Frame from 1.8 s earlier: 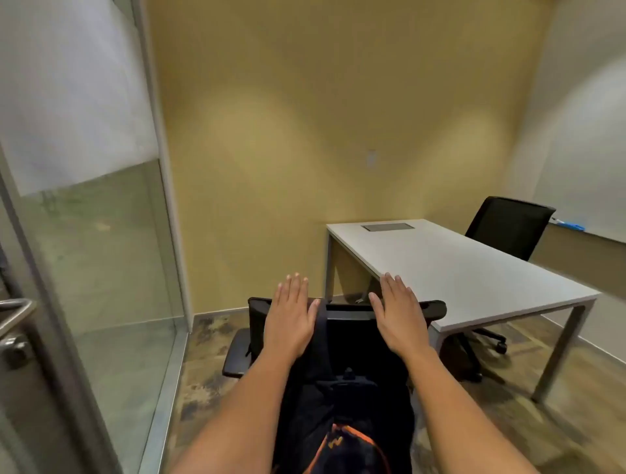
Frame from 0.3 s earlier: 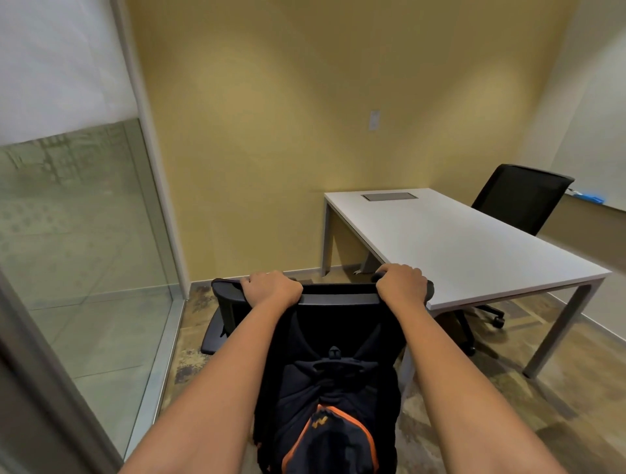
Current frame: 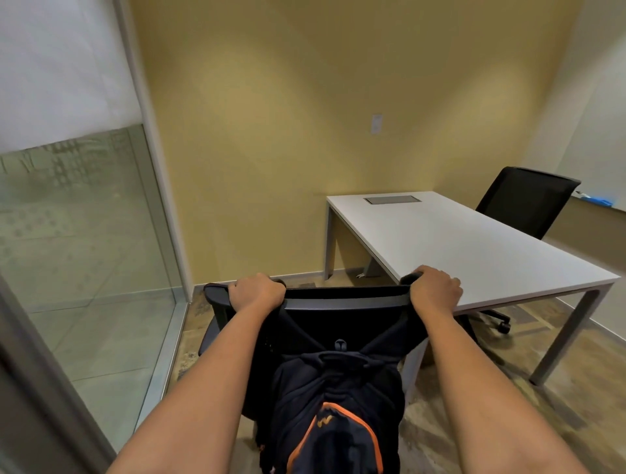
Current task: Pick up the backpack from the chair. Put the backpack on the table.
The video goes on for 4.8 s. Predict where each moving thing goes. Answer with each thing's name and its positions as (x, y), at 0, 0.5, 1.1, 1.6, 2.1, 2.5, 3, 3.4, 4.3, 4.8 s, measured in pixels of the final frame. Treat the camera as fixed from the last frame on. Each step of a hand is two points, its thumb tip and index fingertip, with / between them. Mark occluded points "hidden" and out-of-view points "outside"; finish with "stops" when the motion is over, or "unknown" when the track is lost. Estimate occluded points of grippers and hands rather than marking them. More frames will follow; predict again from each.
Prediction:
black and gray backpack with orange trim: (333, 425) (321, 431) (285, 442) (193, 447) (60, 385) (58, 317) (123, 234) (145, 196) (171, 174) (221, 158)
left hand: (270, 288)/(269, 288) (267, 281)/(228, 282) (215, 298)/(221, 311) (201, 287)/(196, 293) (117, 216)/(127, 225) (68, 215)/(74, 238) (110, 157)/(92, 173) (122, 126)/(121, 140) (152, 124)/(154, 137) (205, 132)/(208, 142)
right hand: (432, 280)/(418, 274) (448, 324)/(438, 313) (398, 335)/(395, 323) (197, 364)/(215, 348) (96, 246)/(114, 266) (80, 150)/(87, 161) (169, 143)/(163, 148) (208, 157)/(213, 172) (207, 147)/(204, 149) (251, 128)/(250, 132)

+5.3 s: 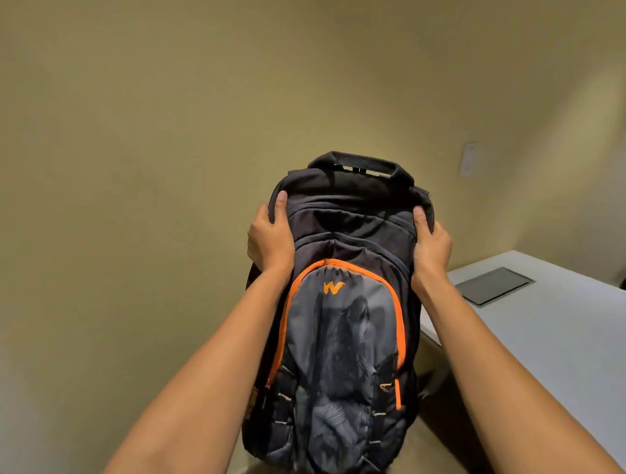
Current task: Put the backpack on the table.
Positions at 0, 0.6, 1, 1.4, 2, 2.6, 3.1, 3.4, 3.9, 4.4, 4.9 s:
black and gray backpack with orange trim: (337, 321) (407, 242) (441, 226) (456, 220) (451, 229) (458, 219) (454, 231) (454, 233) (450, 237) stops
left hand: (277, 192)/(280, 220) (365, 160)/(366, 183) (406, 152)/(405, 172) (420, 161)/(421, 179) (423, 177)/(418, 189) (429, 173)/(428, 190) (426, 188)/(414, 187) (448, 208)/(441, 194) (441, 215)/(435, 198) (441, 221)/(434, 205) (418, 239)/(411, 224)
right hand: (416, 205)/(407, 214) (470, 164)/(460, 176) (488, 156)/(484, 169) (489, 154)/(483, 169) (475, 183)/(472, 188) (486, 172)/(481, 181) (482, 190)/(483, 193) (477, 205)/(488, 200) (478, 221)/(486, 213) (483, 220)/(494, 212) (463, 241)/(479, 232)

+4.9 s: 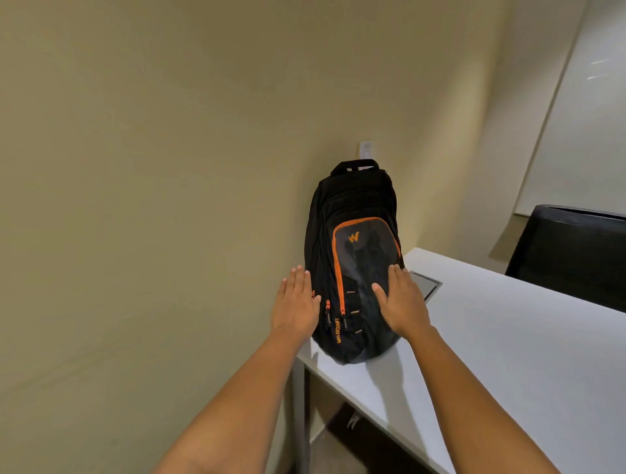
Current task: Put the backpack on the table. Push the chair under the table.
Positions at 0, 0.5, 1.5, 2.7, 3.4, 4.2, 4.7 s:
left hand: (316, 291)/(304, 266) (314, 345)/(302, 314) outside unknown
right hand: (375, 283)/(392, 264) (380, 342)/(402, 316) outside unknown

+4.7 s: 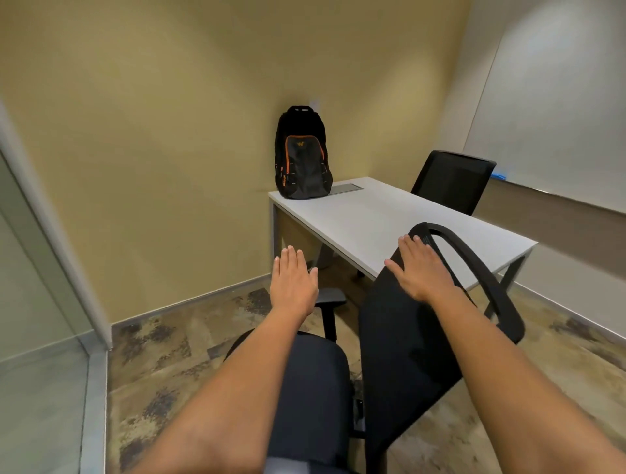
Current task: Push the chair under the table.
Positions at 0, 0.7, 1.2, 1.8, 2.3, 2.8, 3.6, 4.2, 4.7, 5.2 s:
black mesh-back office chair: (386, 371) (375, 377) (368, 405) (344, 410) (335, 416) (322, 421) (319, 406) (313, 358) (314, 329) (310, 304)
left hand: (313, 265)/(297, 246) (441, 298)/(410, 286) (431, 325)/(421, 336) (367, 365)/(355, 366) (348, 368)/(318, 370) (320, 381)/(314, 397) (304, 337)/(298, 356) (292, 275)/(292, 291) (288, 241)/(290, 253) (276, 215)/(279, 226)
right hand: (388, 259)/(402, 235) (476, 284)/(467, 306) (474, 311)/(469, 324) (453, 318)/(442, 314) (437, 355)/(426, 342) (419, 377)/(405, 388) (386, 335)/(375, 345) (356, 279)/(351, 291) (343, 244)/(339, 256) (323, 222)/(322, 233)

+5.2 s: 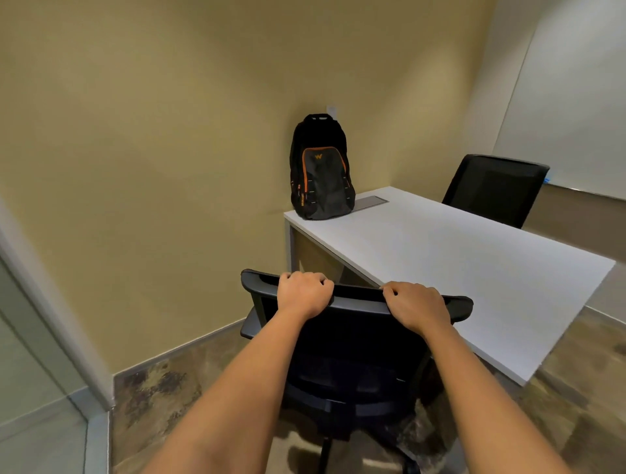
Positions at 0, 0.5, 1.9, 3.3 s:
black mesh-back office chair: (352, 362) (322, 311) (285, 240) (292, 218)
left hand: (322, 276)/(324, 288) (305, 239)/(306, 253) (294, 193)/(297, 203) (302, 181)/(299, 190)
right hand: (393, 285)/(388, 297) (360, 251)/(358, 268) (318, 206)/(316, 217) (323, 192)/(327, 201)

